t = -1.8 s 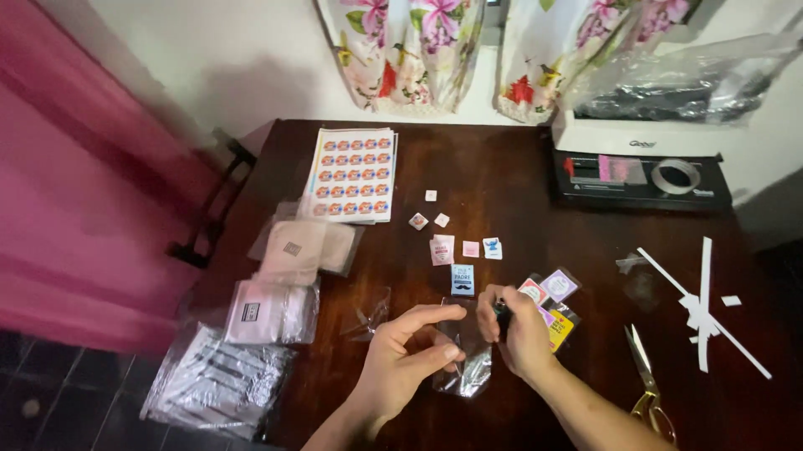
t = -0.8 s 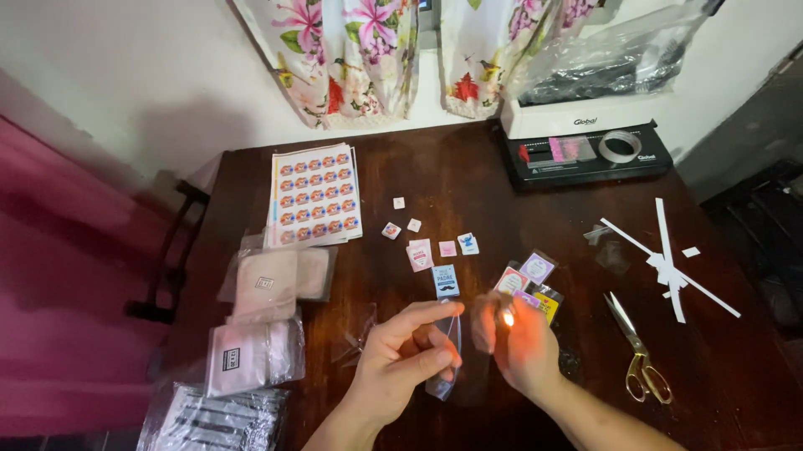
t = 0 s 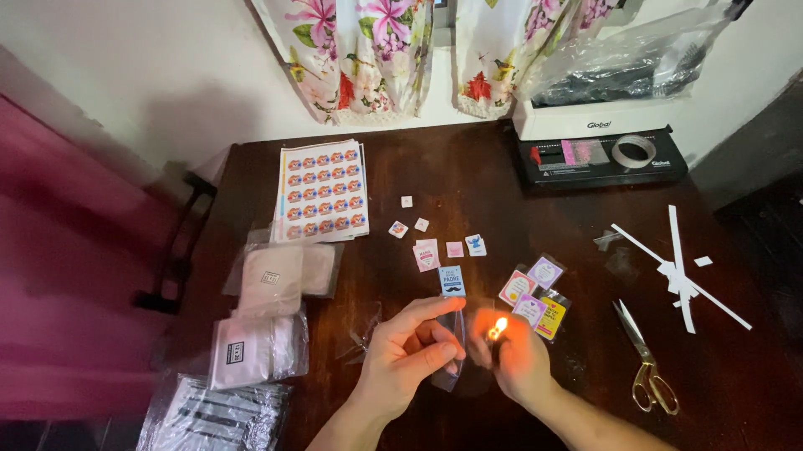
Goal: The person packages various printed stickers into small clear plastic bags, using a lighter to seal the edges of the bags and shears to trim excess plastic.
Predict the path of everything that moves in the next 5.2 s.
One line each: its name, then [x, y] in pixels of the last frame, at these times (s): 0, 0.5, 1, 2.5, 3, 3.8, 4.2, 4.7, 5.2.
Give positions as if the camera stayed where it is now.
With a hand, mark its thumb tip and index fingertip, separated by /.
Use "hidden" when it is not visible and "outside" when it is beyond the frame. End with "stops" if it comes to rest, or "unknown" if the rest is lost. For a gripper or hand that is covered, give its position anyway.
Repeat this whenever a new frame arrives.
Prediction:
teal lighter: [494, 350] [495, 405] [504, 297] [506, 360] stops
blue mustache sticker: [452, 281] [452, 281] [452, 281] [446, 282] [450, 284] [464, 283] [459, 283] [456, 287] [451, 307]
small clear plastic bag: [462, 348] [463, 339] [464, 344] [424, 339] [423, 335] [424, 338] [421, 341] [416, 308] [431, 323]
left hand: [451, 349]/[455, 304] [453, 343]/[458, 298] [455, 346]/[462, 306] [421, 365]/[417, 357] [416, 362]/[411, 363] [413, 363]/[410, 360] [411, 360]/[409, 356] [409, 308]/[407, 293] [421, 322]/[420, 304]
right hand: [492, 351]/[484, 353] [492, 370]/[477, 393] [503, 270]/[495, 297] [446, 295]/[443, 260] [449, 302]/[456, 255] [465, 286]/[470, 276] [464, 286]/[465, 278] [465, 294]/[460, 275] [466, 310]/[457, 293]

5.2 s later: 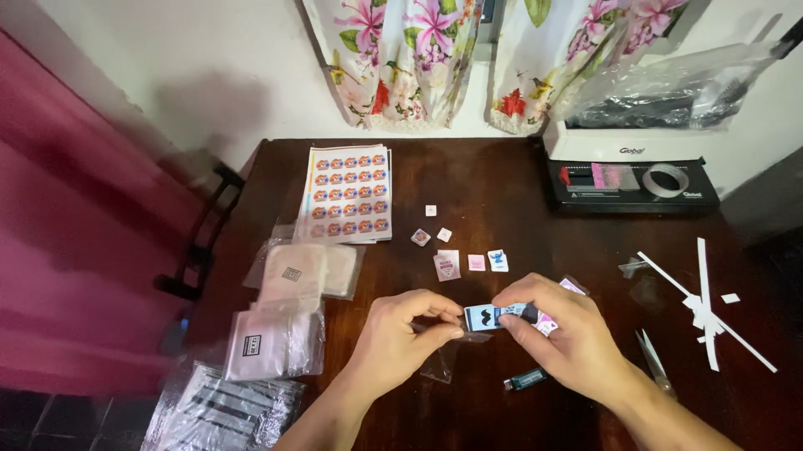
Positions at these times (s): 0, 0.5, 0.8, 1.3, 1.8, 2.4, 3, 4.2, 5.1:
blue mustache sticker: [494, 317] [497, 327] [501, 334] [488, 306] [474, 336] [477, 336] [481, 322] [479, 340] [485, 308]
small clear plastic bag: [467, 332] [468, 333] [475, 337] [475, 323] [474, 332] [477, 329] [480, 314] [477, 335] [485, 303]
small clear plastic bag: [438, 365] [438, 365] [438, 365] [438, 365] [438, 365] [438, 365] [438, 365] [438, 365] [458, 345]
left hand: [457, 330]/[456, 312] [467, 335]/[466, 318] [467, 332]/[466, 319] [469, 317]/[456, 279] [479, 307]/[467, 271] [468, 304]/[459, 275] [460, 313]/[464, 309] [452, 334]/[451, 322] [459, 346]/[450, 325]
right hand: [506, 322]/[500, 304] [504, 334]/[496, 315] [510, 341]/[497, 320] [498, 308]/[501, 275] [494, 321]/[490, 306] [500, 309]/[510, 289] [500, 337]/[506, 317] [491, 342]/[495, 320] [469, 354]/[469, 354]

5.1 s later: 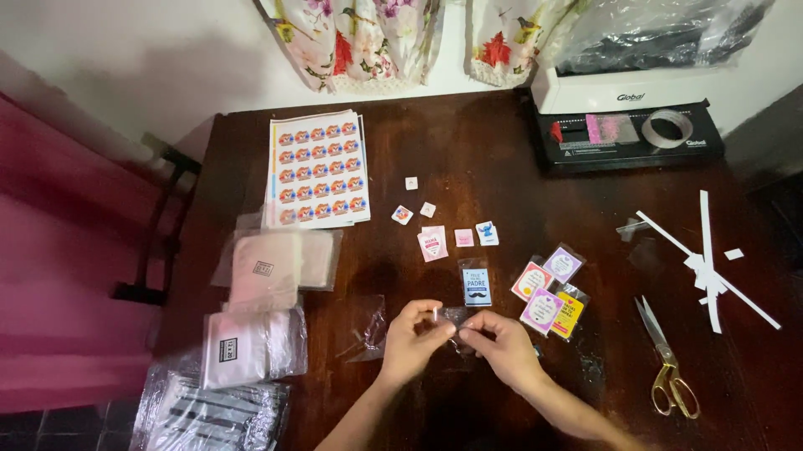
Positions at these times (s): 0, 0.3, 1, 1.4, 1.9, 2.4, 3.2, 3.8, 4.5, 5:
teal lighter: [511, 367] [510, 363] [520, 332] [503, 322] [503, 321] [495, 392] [517, 302] [507, 329] [498, 351] [498, 351]
pink Mama stickers: [433, 243] [433, 243] [433, 243] [433, 243] [433, 243] [433, 243] [433, 243] [433, 243] [421, 237] [419, 257]
small clear plastic bag: [449, 328] [439, 353] [455, 354] [465, 367] [463, 367] [459, 355] [469, 374] [402, 328] [368, 339] [390, 353]
left hand: [451, 329]/[440, 306] [440, 348]/[414, 315] [458, 372]/[453, 326] [464, 383]/[461, 334] [464, 383]/[463, 336] [460, 375]/[456, 327] [463, 388]/[468, 347] [397, 333]/[386, 302] [382, 352]/[367, 325] [391, 358]/[398, 349]
right hand: [463, 334]/[463, 333] [504, 355]/[501, 340] [518, 300]/[501, 325] [504, 291]/[490, 323] [501, 293]/[495, 326] [491, 361]/[487, 390] [526, 279]/[510, 311] [476, 360]/[481, 332] [427, 259]/[433, 219] [424, 262]/[421, 264]

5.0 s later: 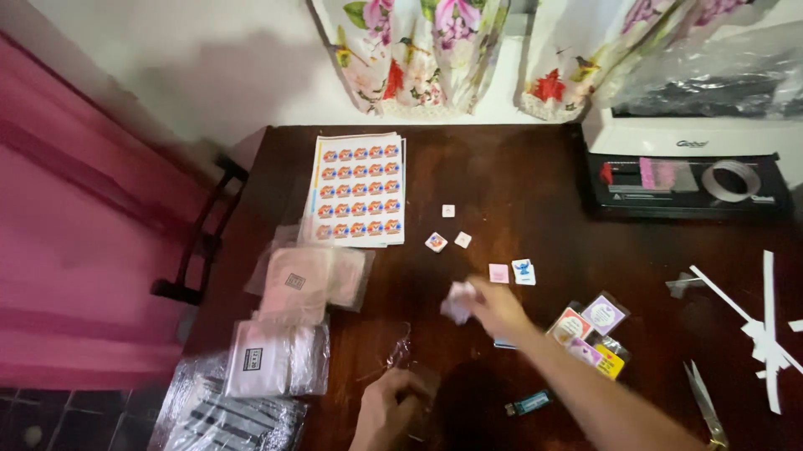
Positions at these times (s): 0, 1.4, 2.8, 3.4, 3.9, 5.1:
pink Mama stickers: [459, 302] [533, 370] outside outside outside [527, 434]
small clear plastic bag: [415, 395] [472, 371] outside outside outside outside
left hand: [416, 400]/[424, 391] [463, 378]/[454, 345] [512, 446]/[513, 436] [512, 436]/[514, 429] [508, 432]/[511, 428] [510, 432]/[506, 424]
right hand: [459, 301]/[456, 302] [527, 373]/[529, 362] outside/[552, 422] outside/[544, 409] outside/[539, 410] [548, 431]/[550, 410]

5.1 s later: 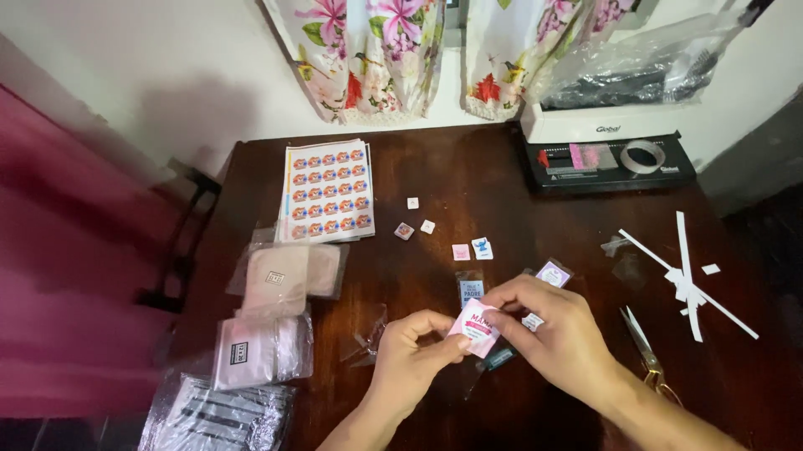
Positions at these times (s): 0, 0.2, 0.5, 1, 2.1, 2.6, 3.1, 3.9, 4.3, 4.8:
teal lighter: [497, 360] [497, 360] [497, 360] [497, 360] [497, 360] [491, 358] [486, 357] [485, 342] [489, 378] [495, 345]
pink Mama stickers: [476, 327] [471, 330] [466, 338] [464, 332] [499, 374] [499, 378] [470, 408] stops
small clear plastic bag: [462, 361] [461, 353] [459, 342] [458, 333] [464, 346] [411, 353] [426, 346] [452, 349] [453, 346] [458, 346]
left hand: [467, 340]/[464, 336] [467, 327]/[466, 325] [463, 316]/[465, 310] [460, 311]/[463, 307] [445, 348]/[446, 340] [400, 351]/[404, 343] [417, 347]/[420, 333] [437, 354]/[437, 331] [439, 350]/[440, 326] [443, 349]/[445, 328]
right hand: [489, 318]/[488, 301] [485, 317]/[478, 304] [476, 330]/[475, 312] [481, 326]/[476, 313] [498, 332]/[498, 324] [509, 389]/[517, 370] [493, 372]/[486, 353] [489, 319]/[481, 347] [493, 351]/[485, 376] [490, 326]/[481, 349]

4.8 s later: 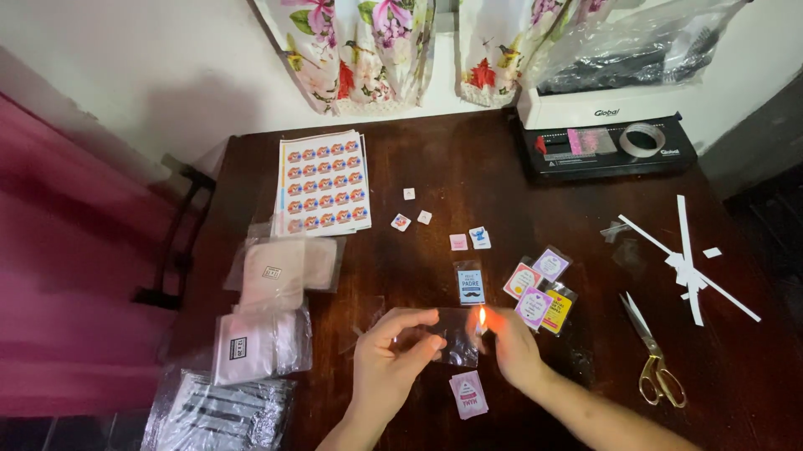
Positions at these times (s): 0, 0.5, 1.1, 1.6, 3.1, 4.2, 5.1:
teal lighter: [486, 335] [498, 349] [502, 359] stops
pink Mama stickers: [468, 395] [468, 395] [462, 406] [467, 373] [484, 315] [465, 320] [466, 317]
small clear plastic bag: [450, 336] [429, 331] [380, 351] [388, 365] [418, 345] [432, 363] [441, 360]
left hand: [435, 340]/[436, 318] [421, 335]/[422, 309] [380, 363]/[371, 329] [386, 369]/[379, 362] [421, 331]/[423, 328] [434, 345]/[433, 335] [437, 332]/[438, 334]
right hand: [484, 314]/[475, 338] [499, 358]/[498, 348] [468, 414]/[463, 378] [465, 379]/[466, 373] [484, 321]/[487, 305] [469, 322]/[466, 299] [469, 315]/[462, 291]

